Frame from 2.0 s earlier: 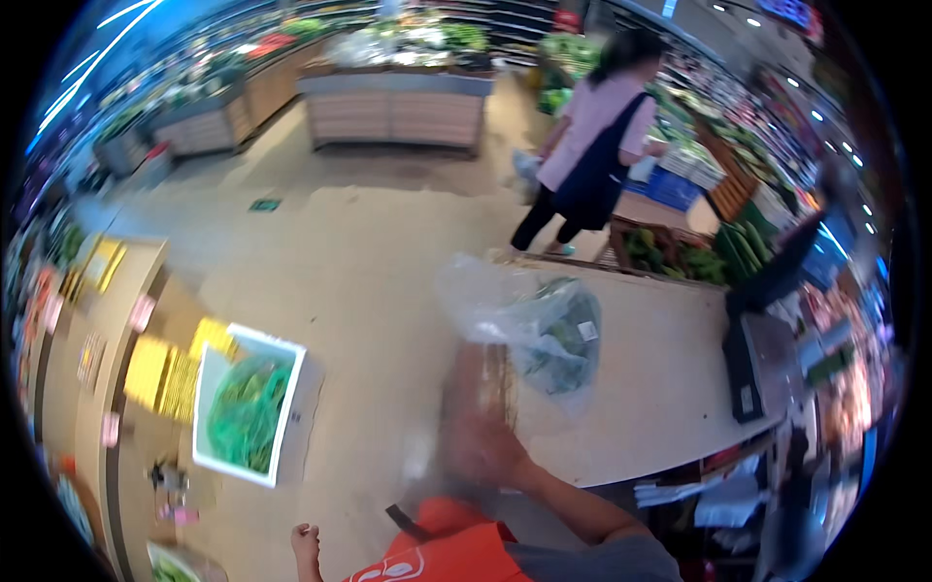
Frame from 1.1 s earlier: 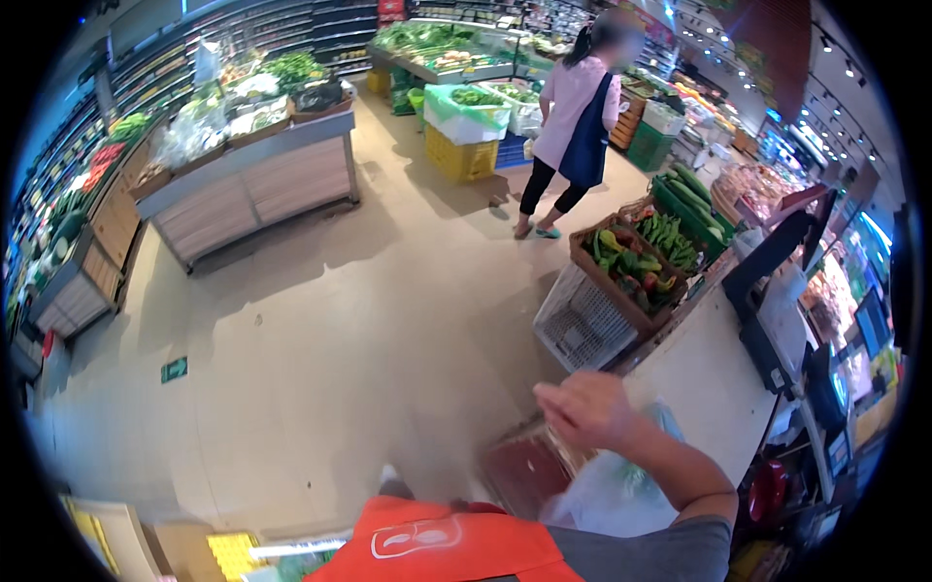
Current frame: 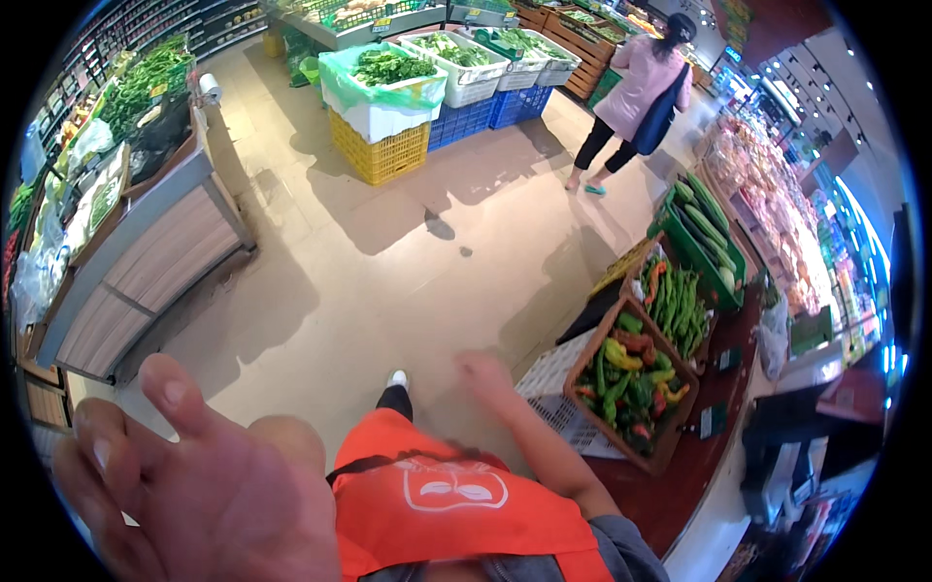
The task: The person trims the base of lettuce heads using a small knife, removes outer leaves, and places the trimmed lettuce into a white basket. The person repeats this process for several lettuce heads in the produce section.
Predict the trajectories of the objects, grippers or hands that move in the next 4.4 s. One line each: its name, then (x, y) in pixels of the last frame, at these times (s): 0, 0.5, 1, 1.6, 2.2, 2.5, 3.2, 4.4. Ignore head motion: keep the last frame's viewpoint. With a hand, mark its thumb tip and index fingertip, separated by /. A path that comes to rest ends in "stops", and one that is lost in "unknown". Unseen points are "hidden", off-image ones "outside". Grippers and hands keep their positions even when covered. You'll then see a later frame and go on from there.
left hand: outside/(138, 574) (512, 27)/outside (458, 103)/(447, 104) (465, 89)/(459, 90) (434, 101)/(429, 105) (428, 89)/(424, 95) (377, 96)/(375, 98) (429, 46)/(434, 50)
right hand: (458, 366)/(459, 359) (526, 427)/(527, 433) (565, 160)/(561, 165) (555, 199)/(561, 206) (468, 66)/(466, 72) (446, 64)/(443, 68) (473, 66)/(471, 75) (447, 40)/(438, 49)

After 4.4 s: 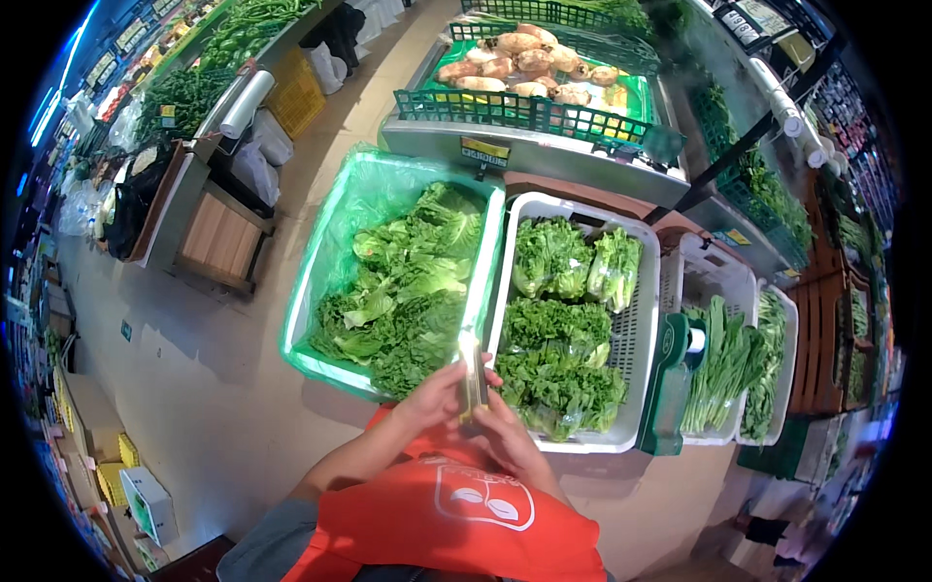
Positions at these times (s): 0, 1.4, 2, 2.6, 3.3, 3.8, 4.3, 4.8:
yellow and black utility knife: (472, 374) (514, 322) (506, 298) (515, 331) (400, 251) (374, 272) (376, 269) (382, 282)
green lettuce head: (430, 230) (448, 217) (411, 214) (393, 236) (305, 243) (337, 271) (333, 272) (346, 281)
left hand: (463, 359)/(489, 357) (457, 237)/(476, 214) (394, 200)/(401, 191) (385, 253)/(420, 258) (314, 271)/(337, 250) (321, 245)/(374, 243) (325, 241)/(377, 244) (343, 262)/(389, 269)
right hand: (479, 407)/(466, 388) (495, 342)/(514, 337) (499, 322)/(514, 308) (489, 346)/(504, 333) (377, 264)/(392, 254) (372, 290)/(369, 277) (360, 299)/(373, 271) (414, 301)/(426, 291)

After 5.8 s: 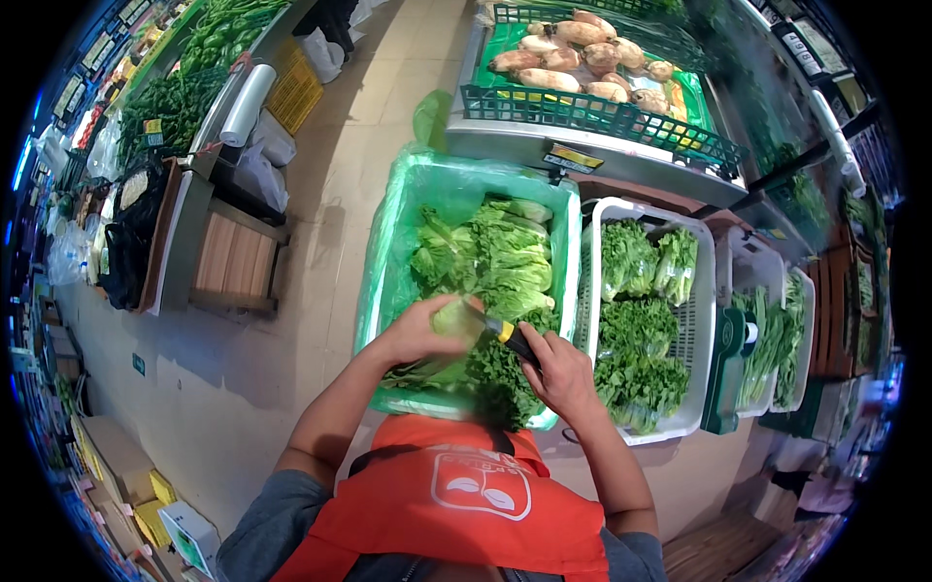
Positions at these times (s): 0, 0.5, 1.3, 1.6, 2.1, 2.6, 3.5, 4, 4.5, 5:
yellow and black utility knife: (507, 333) (508, 335) (518, 307) (511, 318) (609, 365) (624, 358) hidden hidden hidden hidden
green lettuce head: (451, 335) (427, 339) (427, 334) (468, 357) (569, 400) (589, 402) (553, 417) stops
left hand: (467, 348)/(476, 310) (437, 353)/(447, 312) (432, 333)/(451, 300) (470, 318)/(478, 311) (529, 255)/(527, 244) (500, 311)/(499, 303) (429, 394)/(433, 376) (433, 385)/(432, 356) (429, 268)/(436, 248) (420, 356)/(421, 344)
right hand: (529, 363)/(527, 324) (517, 356)/(517, 320) (497, 342)/(508, 318) (483, 349)/(497, 325) (592, 398)/(583, 380) (615, 397)/(594, 379) (582, 406)/(563, 387) (579, 406)/(560, 387) (574, 419)/(560, 398) (573, 415)/(557, 396)

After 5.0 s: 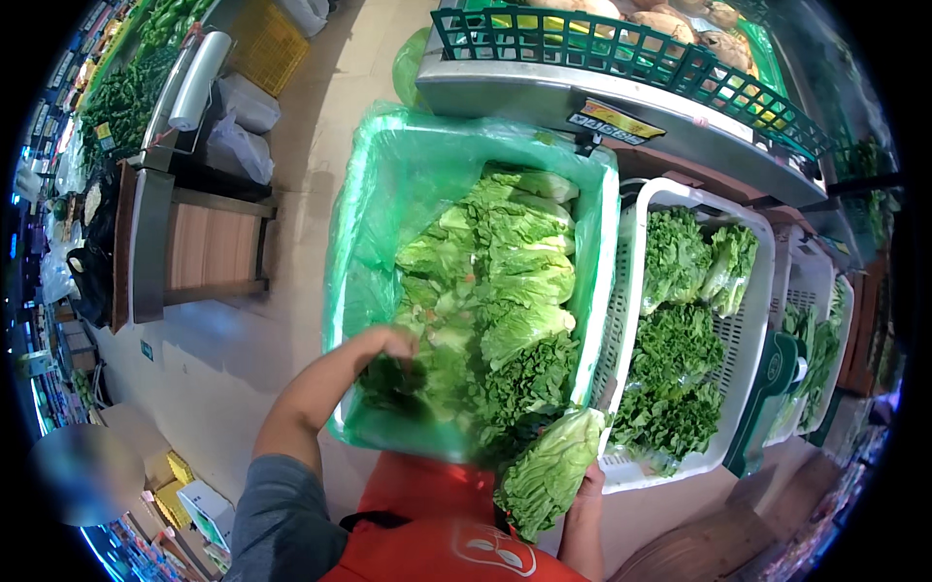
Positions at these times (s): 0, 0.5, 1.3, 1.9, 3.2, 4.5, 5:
yellow and black utility knife: hidden hidden hidden (588, 399) (467, 376) (425, 400) (487, 379)
green lettuce head: (552, 470) (526, 466) (521, 439) (536, 441) (525, 248) stops
green lettuce head: (400, 381) (438, 321) (424, 329) (425, 402) (445, 416) (389, 426) (364, 434)
left hand: (411, 363)/(414, 345) (424, 233)/(434, 232) (388, 273)/(384, 279) (396, 385)/(402, 345) (409, 355)/(423, 351) (408, 434)/(404, 378) (363, 452)/(375, 386)
right hand: (583, 468)/(569, 432) (555, 464)/(553, 443) (553, 442)/(553, 414) (571, 442)/(564, 381) (442, 413)/(452, 365) (461, 403)/(463, 395) (496, 385)/(514, 374)

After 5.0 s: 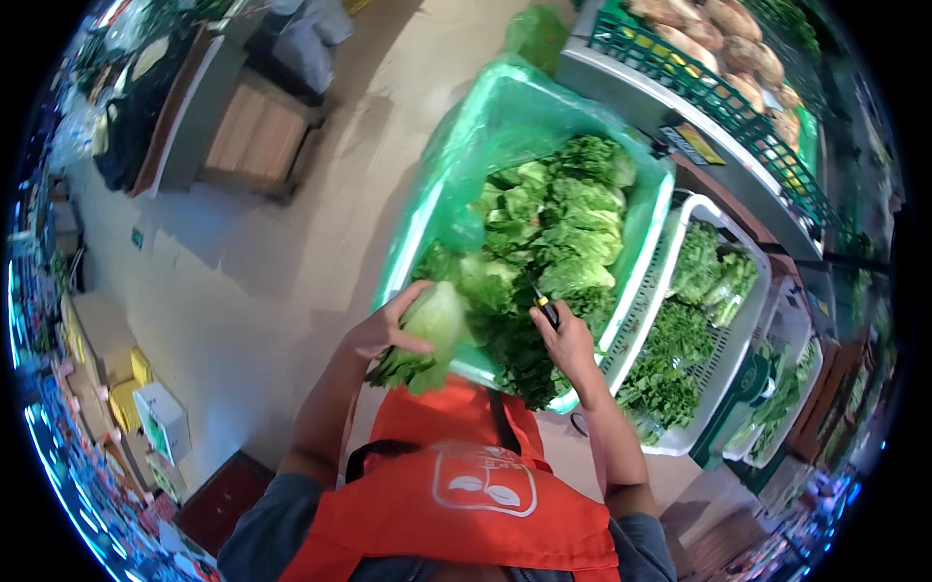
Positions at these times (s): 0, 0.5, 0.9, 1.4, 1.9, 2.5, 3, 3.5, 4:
yellow and black utility knife: (543, 304) (603, 254) (594, 277) stops
green lettuce head: (584, 211) (584, 211) (583, 204) (603, 193) (607, 287) (632, 465) (664, 561) (704, 534) (717, 472)
green lettuce head: (427, 335) (489, 296) (497, 282) (480, 251) (536, 283) (618, 434) (637, 553) (673, 535) (702, 468)
left hand: (426, 351)/(442, 292) (476, 272)/(505, 265) (479, 263)/(500, 259) (463, 216)/(488, 216) (535, 254)/(559, 248) (634, 454)/(674, 405) (623, 545)/(674, 540) (667, 541)/(708, 516) (681, 506)/(690, 481)
right hand: (541, 315)/(555, 309) (585, 278)/(606, 261) (607, 190)/(606, 198) (625, 188)/(623, 164) (564, 310)/(615, 265) (632, 452)/(623, 417) (640, 549)/(645, 527) (667, 527)/(663, 519) (710, 476)/(712, 472)

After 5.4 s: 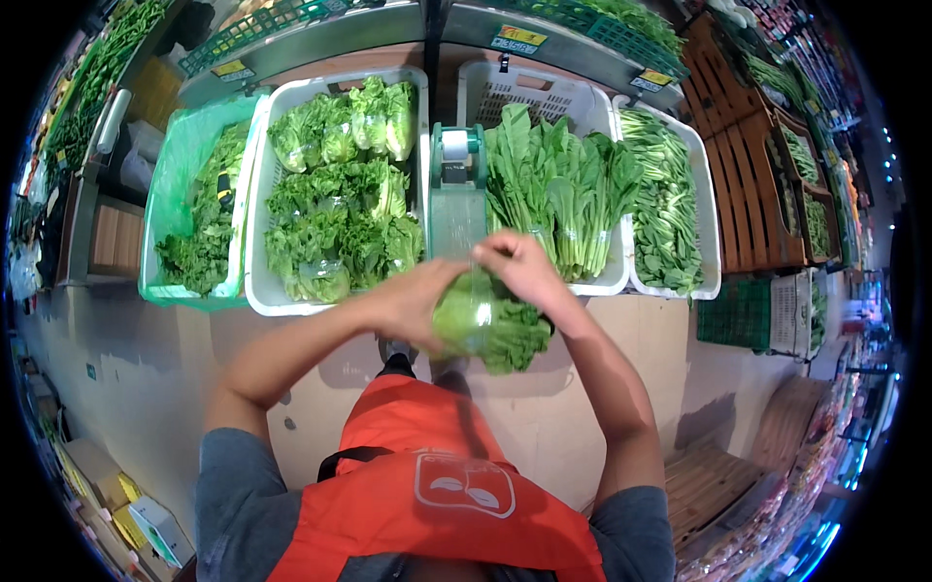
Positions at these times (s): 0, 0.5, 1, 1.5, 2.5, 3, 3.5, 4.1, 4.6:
yellow and black utility knife: (224, 189) (224, 189) (224, 189) (224, 189) (224, 189) (224, 189) (222, 180) (234, 187) (243, 208)
green lettuce head: (498, 311) (479, 429) (467, 406) (430, 371) (367, 117) (356, 114) stops
green lettuce head: (486, 329) (471, 443) (459, 421) (426, 386) (348, 124) stops
strip of clear tape: (479, 298) (467, 406) (459, 416) (422, 386) (340, 113) (334, 115) hidden hidden (301, 108)
left hand: (441, 348)/(465, 267) (428, 456)/(469, 403) (431, 426)/(459, 394) (403, 393)/(419, 368) (276, 258)/(274, 248) (268, 268)/(268, 258) (196, 260)/(199, 256) (214, 236)/(214, 230) (249, 216)/(251, 197)
right hand: (479, 254)/(480, 257) (463, 384)/(470, 385) (454, 307)/(452, 309) (443, 415)/(433, 406) (358, 135)/(384, 118) (356, 128)/(362, 104) (239, 192)/(255, 177) (251, 198)/(262, 197) (246, 230)/(257, 226)

